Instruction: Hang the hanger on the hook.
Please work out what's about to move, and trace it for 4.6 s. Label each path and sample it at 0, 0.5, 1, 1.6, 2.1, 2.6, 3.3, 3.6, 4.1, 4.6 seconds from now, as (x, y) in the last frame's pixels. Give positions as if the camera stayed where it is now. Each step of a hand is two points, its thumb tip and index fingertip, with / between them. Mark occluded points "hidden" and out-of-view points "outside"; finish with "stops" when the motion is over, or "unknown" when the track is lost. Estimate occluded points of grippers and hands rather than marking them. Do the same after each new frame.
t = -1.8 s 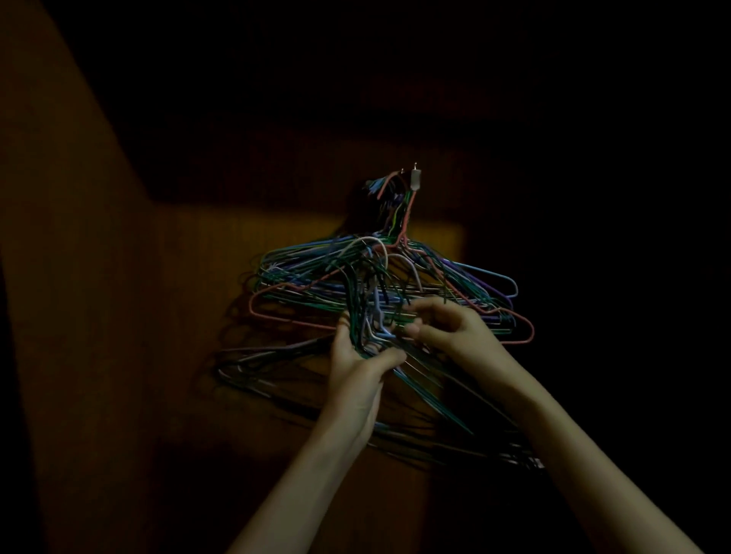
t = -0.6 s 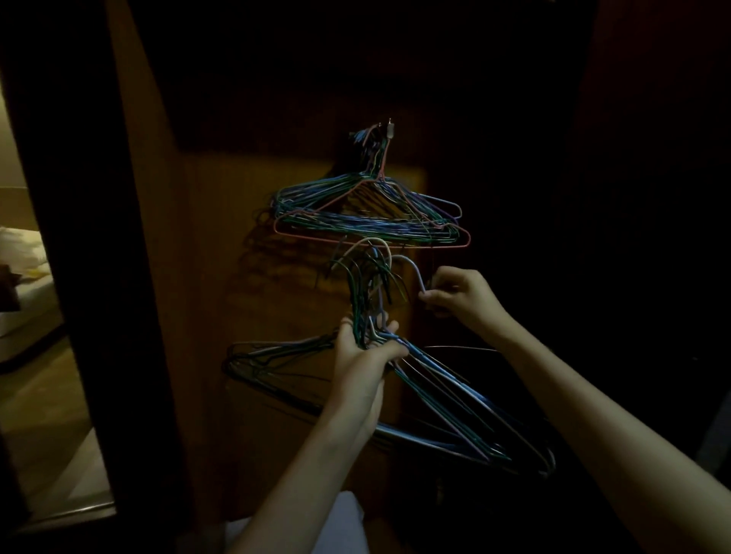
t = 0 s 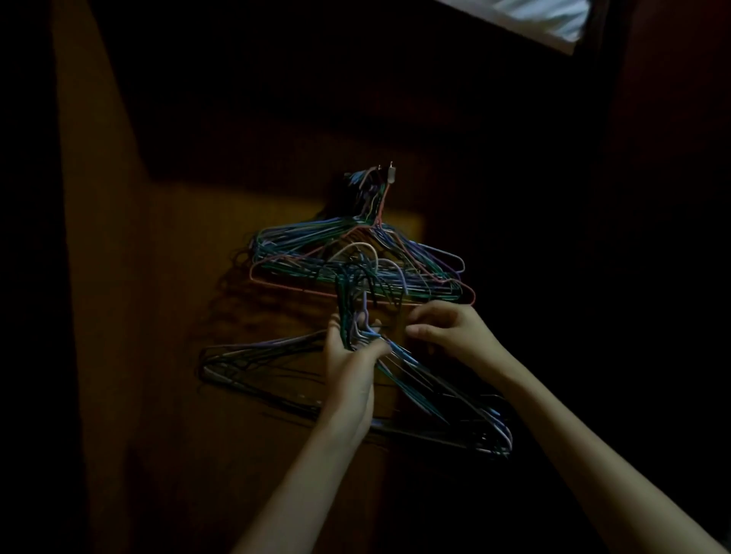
bunch of wire hangers: (356, 366) (346, 317) (337, 276) (333, 273) (336, 278) (345, 288) (350, 295) (349, 298) (350, 285) (344, 280)
dark green wire hanger: (400, 354) (404, 297) (395, 244) (378, 244) (378, 249) (377, 247) hidden hidden hidden hidden
dark green wire hanger: hidden hidden hidden hidden hidden (355, 297) (362, 300) (367, 290) (396, 251) (387, 251)
left hand: (390, 348)/(342, 312) (369, 308)/(336, 276) (360, 263)/(322, 232) (354, 260)/(314, 233) (357, 268)/(317, 238) (369, 276)/(326, 247) (374, 283)/(330, 251) (373, 287)/(330, 254) (369, 275)/(329, 238) (364, 267)/(320, 235)
right hand: (405, 327)/(406, 321) (409, 265)/(409, 268) (402, 204)/(401, 208) (386, 216)/(383, 220) (389, 223)/(388, 218) (370, 274)/(364, 276) (381, 281)/(378, 282) (389, 271)/(387, 277) (422, 228)/(420, 231) (415, 228)/(414, 232)

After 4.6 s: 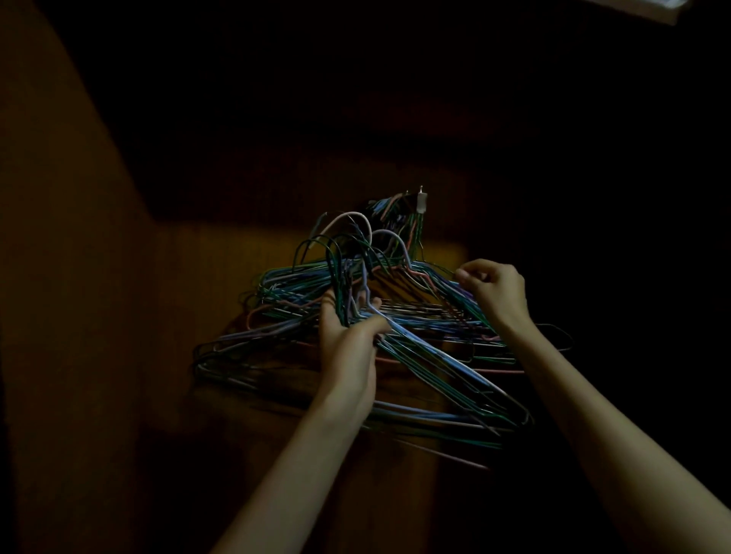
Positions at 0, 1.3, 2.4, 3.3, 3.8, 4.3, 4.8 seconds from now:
bunch of wire hangers: (361, 345) (370, 356) (370, 371) outside outside (379, 441) (358, 337)
lavender wire hanger: hidden (380, 356) (385, 368) outside outside (454, 414) (425, 295)
left hand: (386, 329)/(331, 283) (396, 343)/(349, 296) (401, 355)/(341, 308) outside outside (414, 413)/(339, 363) (387, 317)/(328, 280)
right hand: (457, 268)/(456, 272) (414, 333)/(411, 341) (407, 336)/(402, 317) (473, 540)/(472, 517) (516, 534)/outside (456, 353)/(455, 350) (443, 231)/(435, 239)

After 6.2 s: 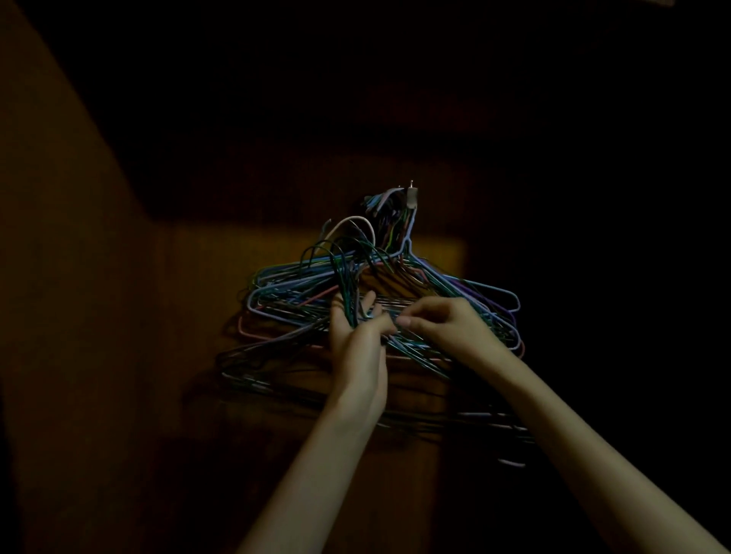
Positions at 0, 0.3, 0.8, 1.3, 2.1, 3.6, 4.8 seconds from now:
blue wire hanger: (375, 348) (373, 353) (397, 324) (409, 296) (400, 297) (394, 290) (394, 290)
pale pink wire hanger: hidden hidden (360, 351) (364, 343) (363, 344) (404, 310) (396, 311)
right hand: (394, 318)/(392, 319) (398, 319)/(398, 329) (425, 296)/(428, 300) (440, 270)/(441, 275) (434, 274)/(447, 281) (449, 290)/(455, 296) (432, 284)/(446, 293)

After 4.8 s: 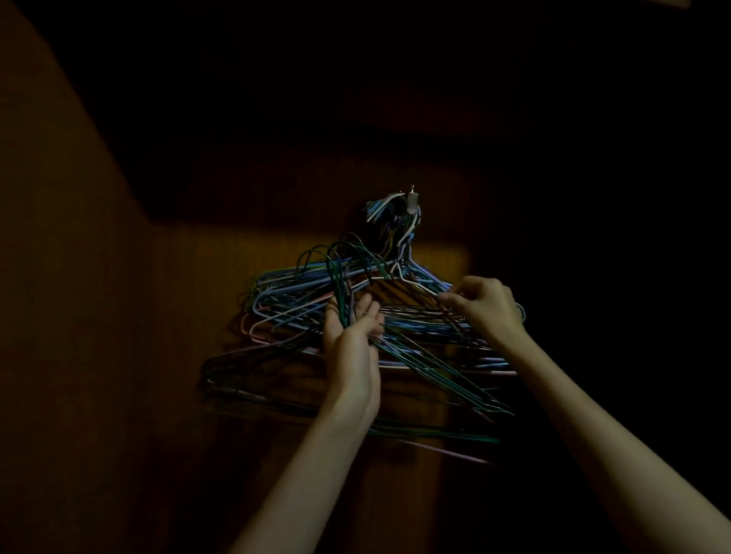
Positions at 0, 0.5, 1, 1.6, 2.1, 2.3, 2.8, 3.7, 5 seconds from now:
bunch of wire hangers: (352, 348) (357, 350) (360, 355) (368, 363) (379, 369) (384, 383) (353, 455) outside (352, 359)
dark green wire hanger: hidden hidden (374, 359) (394, 352) (399, 363) (403, 374) (427, 407) outside (434, 308)
left hand: (377, 335)/(341, 297) (380, 342)/(341, 297) (383, 339)/(340, 301) (393, 337)/(354, 308) (407, 346)/(369, 310) (416, 364)/(382, 320) (395, 414)/(331, 361) outside/(300, 547) (384, 333)/(330, 299)
right hand: (433, 292)/(447, 302) (451, 294)/(460, 292) (388, 324)/(389, 329) (413, 313)/(411, 317) (390, 311)/(382, 300) (395, 325)/(386, 319) (417, 329)/(418, 328) (422, 487)/(449, 509) (427, 238)/(423, 242)

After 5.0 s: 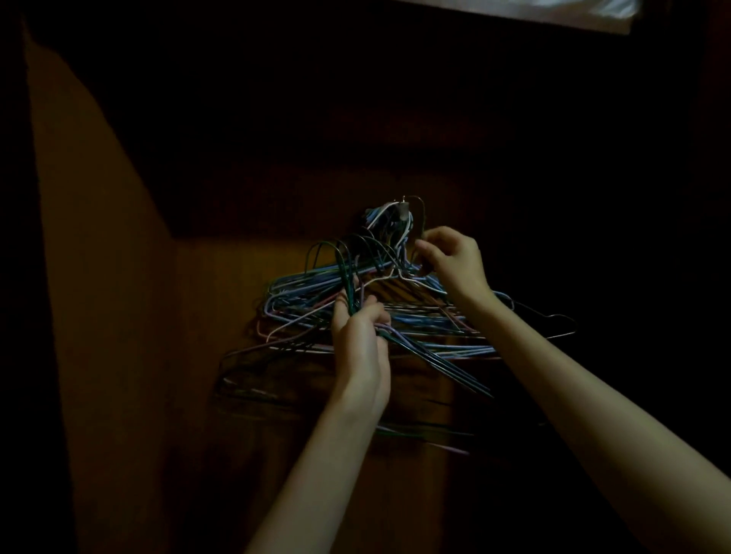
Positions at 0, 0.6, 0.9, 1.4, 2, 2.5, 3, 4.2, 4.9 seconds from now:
bunch of wire hangers: (359, 345) (357, 320) (352, 323) (355, 341) (358, 387) (358, 437) (376, 448) outside outside
dark green wire hanger: (425, 299) (411, 289) (406, 290) (398, 303) (394, 316) hidden hidden hidden hidden
dark green wire hanger: hidden hidden hidden hidden (373, 400) (392, 436) (416, 413) (425, 488) (448, 462)
left hand: (383, 321)/(337, 296) (381, 299)/(339, 274) (378, 302)/(335, 275) (386, 334)/(347, 282) (384, 377)/(337, 313) (391, 430)/(336, 350) (416, 446)/(359, 360) outside/(362, 424) outside/(359, 438)
right hand: (417, 240)/(413, 243) (401, 240)/(407, 243) (400, 240)/(404, 243) (404, 260)/(408, 254) (405, 357)/(405, 370) (430, 373)/(428, 392) (440, 369)/(441, 373) (418, 391)/(434, 402) (420, 409)/(430, 413)

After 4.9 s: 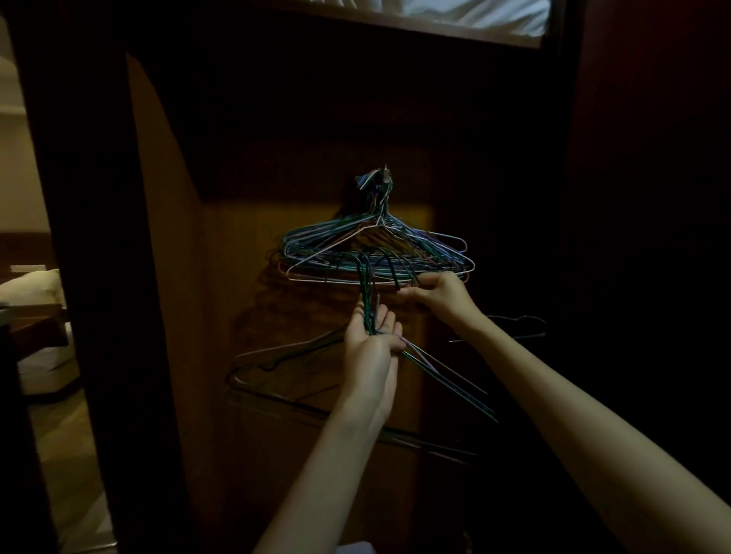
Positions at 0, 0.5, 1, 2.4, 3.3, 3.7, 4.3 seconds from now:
bunch of wire hangers: (368, 360) (369, 320) (356, 277) (355, 276) (368, 318) (374, 328) (369, 343)
dark green wire hanger: (411, 314) (417, 283) (400, 236) (384, 245) (384, 247) hidden hidden
black wire hanger: hidden hidden hidden hidden (377, 323) (399, 319) (394, 338)
left hand: (396, 357)/(363, 303) (391, 314)/(361, 277) (374, 269)/(343, 241) (370, 260)/(340, 242) (388, 303)/(357, 270) (395, 314)/(362, 280) (394, 325)/(362, 285)
right hand: (396, 292)/(402, 298) (406, 254)/(402, 259) (395, 203)/(398, 200) (389, 219)/(393, 217) (397, 300)/(398, 306) (426, 294)/(429, 302) (396, 293)/(388, 286)

